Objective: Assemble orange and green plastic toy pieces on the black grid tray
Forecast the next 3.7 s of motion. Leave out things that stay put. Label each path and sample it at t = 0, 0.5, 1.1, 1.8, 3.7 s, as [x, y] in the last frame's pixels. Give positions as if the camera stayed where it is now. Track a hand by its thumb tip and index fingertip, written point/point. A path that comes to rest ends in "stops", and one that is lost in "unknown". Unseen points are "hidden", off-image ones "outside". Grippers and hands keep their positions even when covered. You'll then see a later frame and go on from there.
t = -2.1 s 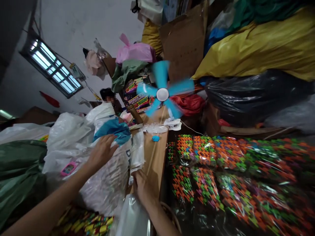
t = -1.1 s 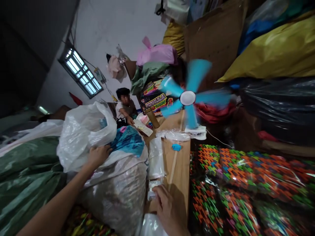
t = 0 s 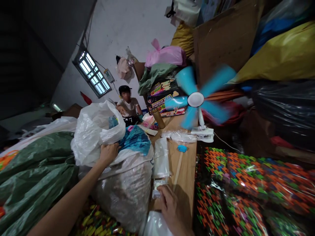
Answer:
white translucent plastic bag: [97, 131] [98, 134] [96, 134] [97, 134] [91, 136]

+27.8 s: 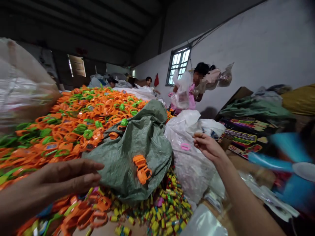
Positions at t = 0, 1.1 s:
right hand: [195, 139]/[197, 135] outside

